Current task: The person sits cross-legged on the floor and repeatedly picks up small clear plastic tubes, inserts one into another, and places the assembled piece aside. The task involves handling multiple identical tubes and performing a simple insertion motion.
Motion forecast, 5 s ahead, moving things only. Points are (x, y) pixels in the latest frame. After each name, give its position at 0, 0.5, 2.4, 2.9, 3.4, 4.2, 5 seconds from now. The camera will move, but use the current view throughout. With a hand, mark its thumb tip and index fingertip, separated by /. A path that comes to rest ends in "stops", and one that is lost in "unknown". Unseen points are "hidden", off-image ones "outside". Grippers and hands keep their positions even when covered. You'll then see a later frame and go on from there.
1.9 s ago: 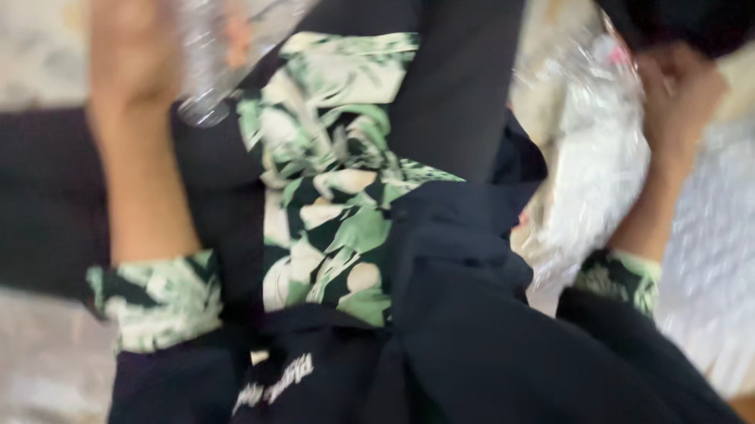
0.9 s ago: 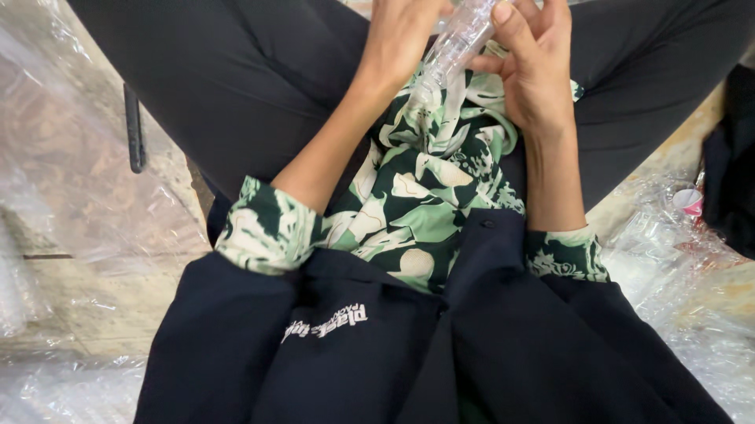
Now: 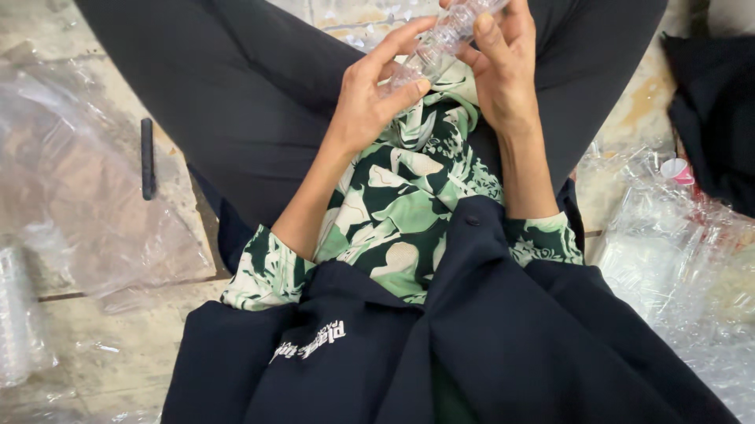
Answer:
long stack of clear plastic tubes: (446, 40) (444, 49) outside outside outside outside outside
left hand: (425, 89)/(426, 25) (423, 101)/(420, 40) outside outside outside outside (408, 74)/outside
right hand: (485, 19)/outside (472, 43)/outside outside outside outside outside outside

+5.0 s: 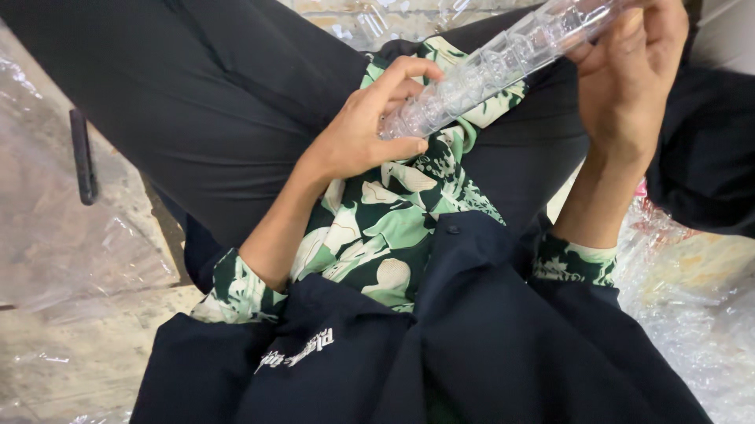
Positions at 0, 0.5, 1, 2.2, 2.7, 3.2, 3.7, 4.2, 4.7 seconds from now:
long stack of clear plastic tubes: (507, 61) (516, 72) (515, 77) (608, 102) hidden hidden hidden hidden outside
left hand: (425, 150)/(432, 75) (428, 123)/(470, 106) (433, 116)/(485, 118) (595, 135)/(597, 101) (651, 164)/(641, 162) (591, 152)/(591, 159) (535, 114)/(537, 116) (483, 54)/(490, 58) (425, 32)/(438, 33)
right hand: (636, 29)/(618, 4) (649, 31)/outside (627, 36)/(613, 22) (659, 77)/(684, 74) (649, 71)/(662, 78) (595, 97)/(602, 90) (547, 165)/(541, 160) (589, 215)/(588, 212) outside

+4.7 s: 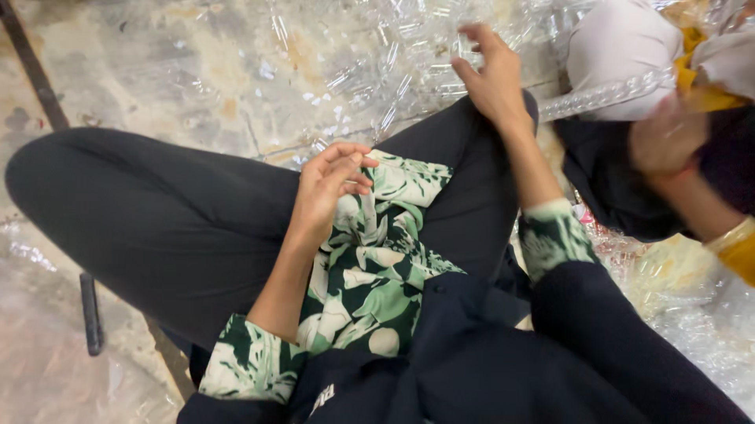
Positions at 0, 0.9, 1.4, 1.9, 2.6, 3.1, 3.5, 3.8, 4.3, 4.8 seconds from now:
long stack of clear plastic tubes: hidden (354, 131) (357, 116) (359, 104) (365, 127) (380, 111) (382, 116) (385, 120) (373, 137) (354, 148)
left hand: (355, 157)/(366, 154) (353, 142)/(351, 115) (369, 135)/(368, 132) (370, 131)/(327, 80) (374, 153)/(353, 99) (388, 145)/(367, 83) (378, 144)/(373, 88) (390, 140)/(384, 100) (378, 141)/(380, 116) (369, 131)/(365, 124)
right hand: (455, 63)/(466, 33) (364, 102)/(343, 80) (357, 10)/outside (380, 73)/(386, 27) (377, 114)/(371, 75) (415, 85)/(391, 65) (425, 82)/(411, 76) (417, 85)/(402, 80) (389, 112)/(375, 81) (392, 93)/(374, 44)

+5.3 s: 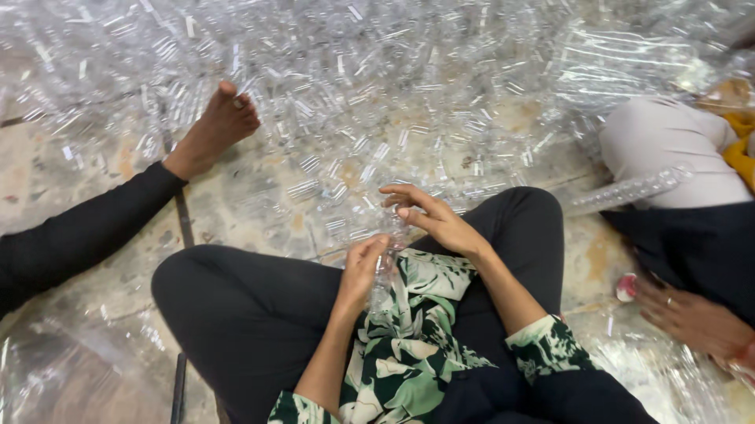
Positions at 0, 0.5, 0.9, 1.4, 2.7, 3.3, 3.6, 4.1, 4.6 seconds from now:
long stack of clear plastic tubes: (387, 265) (388, 271) (393, 286) (389, 275) (398, 285) (398, 277) (380, 282) (381, 277) (419, 281)
left hand: (383, 238)/(396, 235) (390, 247)/(398, 252) (390, 246)/(401, 246) (389, 237)/(393, 230) (402, 263)/(409, 241) (402, 252)/(409, 241) (357, 227)/(375, 226) (361, 231)/(368, 224) (430, 269)/(438, 277)
right hand: (399, 215)/(384, 192) (398, 225)/(383, 211) (409, 211)/(394, 192) (397, 213)/(387, 192) (425, 194)/(422, 202) (401, 234)/(399, 193) (428, 228)/(430, 216) (385, 280)/(393, 272) (433, 210)/(425, 205)

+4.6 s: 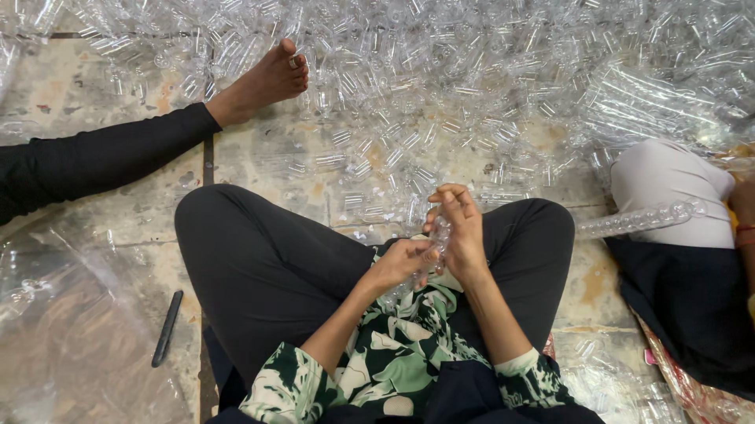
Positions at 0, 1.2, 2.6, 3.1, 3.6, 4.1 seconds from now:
long stack of clear plastic tubes: (422, 261) (397, 264) (416, 272) (416, 259) (409, 254) (401, 251)
left hand: (435, 252)/(439, 263) (417, 241)/(414, 241) (434, 259)/(452, 276) (413, 222)/(443, 242) (393, 204)/(446, 237) (422, 233)/(418, 230)
right hand: (450, 195)/(442, 190) (433, 208)/(443, 196) (444, 223)/(434, 203) (438, 205)/(430, 191) (450, 207)/(441, 184) (445, 199)/(437, 184)

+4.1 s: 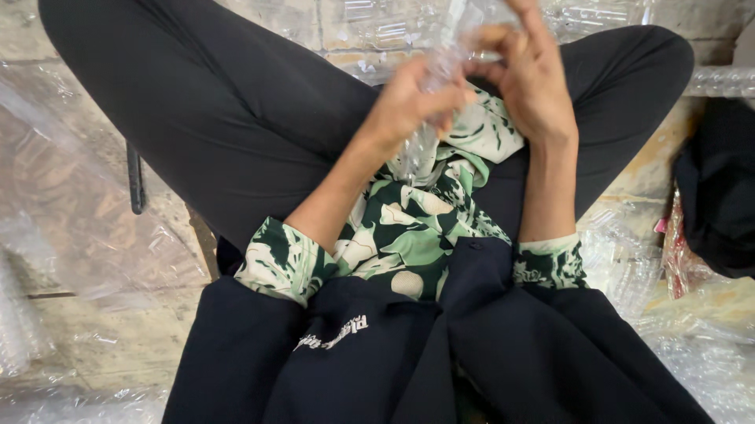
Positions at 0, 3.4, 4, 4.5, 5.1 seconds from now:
long stack of clear plastic tubes: (431, 112) (455, 86) (525, 159) outside (739, 140)
left hand: (465, 91)/(458, 82) (474, 111)/(457, 74) (498, 98)/(530, 150) (522, 135)/(530, 164) (496, 137)/(504, 155)
right hand: (512, 35)/(503, 1) (544, 46)/(540, 46) (547, 92)/(554, 78) (666, 140)/(701, 134) (642, 104)/(685, 107)

